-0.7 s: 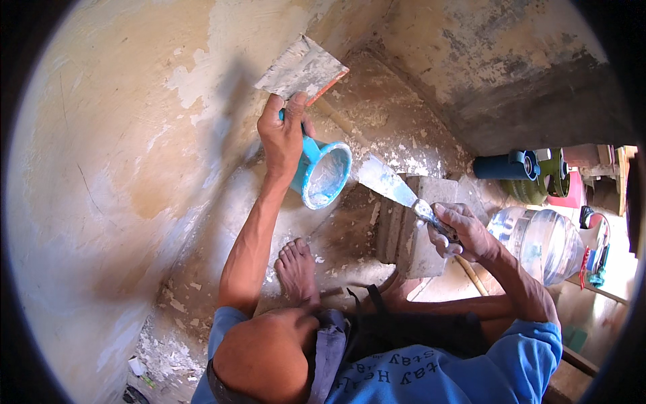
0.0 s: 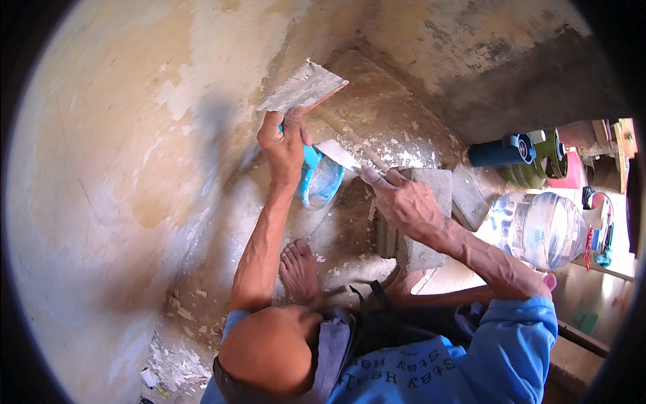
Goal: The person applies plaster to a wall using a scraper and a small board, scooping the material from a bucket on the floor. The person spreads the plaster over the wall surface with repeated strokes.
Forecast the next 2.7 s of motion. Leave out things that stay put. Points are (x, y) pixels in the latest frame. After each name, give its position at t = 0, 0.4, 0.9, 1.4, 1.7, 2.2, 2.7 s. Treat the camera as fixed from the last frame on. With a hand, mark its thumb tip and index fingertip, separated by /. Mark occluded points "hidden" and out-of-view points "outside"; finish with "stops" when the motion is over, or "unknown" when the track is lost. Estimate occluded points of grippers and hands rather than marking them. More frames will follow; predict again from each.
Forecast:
square plaster board with orange edge: (304, 88) (312, 90) (315, 89) (302, 82) (307, 81) (313, 85) (319, 70)
metal putty scraper: (355, 166) (387, 148) (367, 178) (398, 182) (397, 186) (364, 170) (354, 201)
left hand: (299, 108)/(302, 109) (305, 108)/(308, 109) (307, 107)/(309, 107) (298, 101)/(302, 101) (302, 102)/(306, 102) (307, 105)/(310, 101) (314, 93)/(317, 92)
right hand: (387, 198)/(368, 170) (405, 174)/(387, 154) (403, 193)/(385, 180) (438, 189)/(412, 194) (437, 190)/(410, 197) (387, 201)/(377, 175) (390, 225)/(370, 193)

